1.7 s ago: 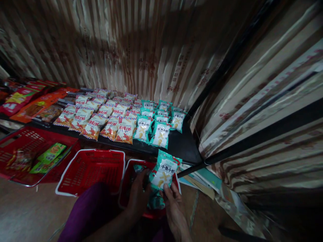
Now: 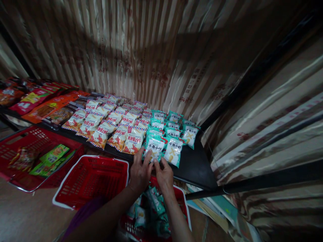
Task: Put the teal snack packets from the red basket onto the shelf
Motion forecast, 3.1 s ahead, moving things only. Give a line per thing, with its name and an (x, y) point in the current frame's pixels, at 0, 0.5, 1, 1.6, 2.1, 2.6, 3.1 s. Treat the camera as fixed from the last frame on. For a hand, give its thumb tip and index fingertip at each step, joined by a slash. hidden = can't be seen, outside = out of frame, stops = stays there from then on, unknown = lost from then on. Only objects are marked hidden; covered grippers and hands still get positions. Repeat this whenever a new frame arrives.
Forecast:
left hand: (150, 162)/(150, 150) (152, 160)/(150, 149) (158, 158)/(153, 146) (158, 157)/(153, 146) (159, 154)/(157, 144) (159, 158)/(159, 147) (158, 157)/(158, 146)
right hand: (154, 159)/(155, 157) (162, 160)/(166, 154) (169, 154)/(180, 147) (167, 154)/(180, 148) (166, 155)/(175, 146) (166, 156)/(177, 147) (176, 159)/(185, 149)

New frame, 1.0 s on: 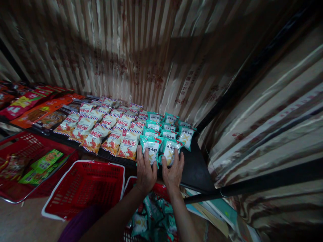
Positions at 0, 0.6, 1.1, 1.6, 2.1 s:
left hand: (153, 162)/(147, 149) (154, 161)/(148, 149) (154, 158)/(152, 147) stops
right hand: (164, 157)/(176, 149) (163, 157)/(176, 150) (161, 158)/(171, 149) (162, 160)/(172, 150) (171, 162)/(180, 151)

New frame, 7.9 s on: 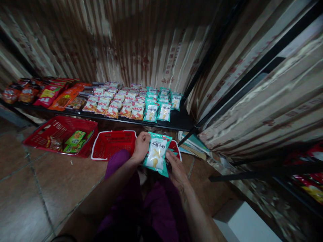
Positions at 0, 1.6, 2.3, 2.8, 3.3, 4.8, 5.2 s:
teal snack packet: (157, 153) (157, 144) (157, 142) (156, 147) (156, 147) (161, 145) (164, 146)
left hand: (150, 135)/(150, 137) (157, 155)/(157, 145) (151, 142)/(149, 138) (145, 130)/(143, 135) (144, 136)/(142, 139) (149, 130)/(148, 129) (148, 131)/(150, 131)
right hand: (165, 152)/(163, 148) (170, 138)/(165, 140) (163, 156)/(166, 153) (163, 160)/(165, 154) (167, 157)/(171, 156) (172, 162)/(172, 158) (171, 166)/(170, 161)

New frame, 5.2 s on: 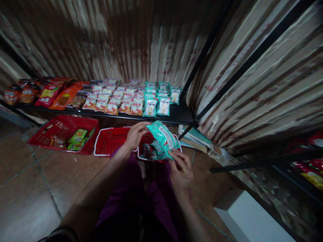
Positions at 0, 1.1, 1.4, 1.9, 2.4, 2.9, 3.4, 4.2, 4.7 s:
teal snack packet: (163, 138) (157, 143) (160, 149) (161, 147) (164, 146) (156, 140) (158, 141) (156, 137) (165, 136)
left hand: (147, 125)/(149, 124) (151, 128)/(152, 129) (157, 131)/(159, 132) (161, 132)/(159, 133) (163, 145)/(162, 145) (156, 140)/(154, 139) (157, 139)/(157, 140) (157, 141)/(155, 135) (165, 139)/(157, 130)
right hand: (171, 157)/(169, 152) (168, 158)/(169, 150) (171, 135)/(171, 135) (174, 132)/(174, 135) (174, 130)/(175, 133) (163, 144)/(161, 141) (165, 142)/(164, 141) (164, 145)/(165, 138) (172, 144)/(175, 132)

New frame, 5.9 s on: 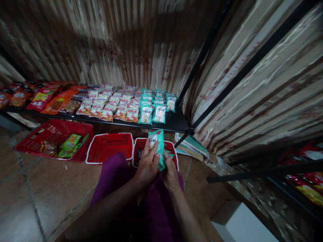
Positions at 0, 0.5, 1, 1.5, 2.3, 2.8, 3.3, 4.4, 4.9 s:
teal snack packet: (157, 149) (159, 147) (164, 145) (176, 124) (176, 108) (173, 108) stops
left hand: (160, 155)/(158, 143) (161, 158)/(163, 146) (158, 152)/(160, 142) (170, 133)/(173, 125) (177, 118)/(173, 110) (175, 117)/(172, 111) (176, 115)/(176, 111) (175, 119)/(171, 112) (174, 121)/(171, 113)
right hand: (167, 157)/(159, 147) (160, 159)/(160, 149) (167, 151)/(167, 148) (178, 129)/(177, 126) (178, 112)/(178, 110) (176, 112)/(175, 111) (175, 112)/(177, 108) unknown

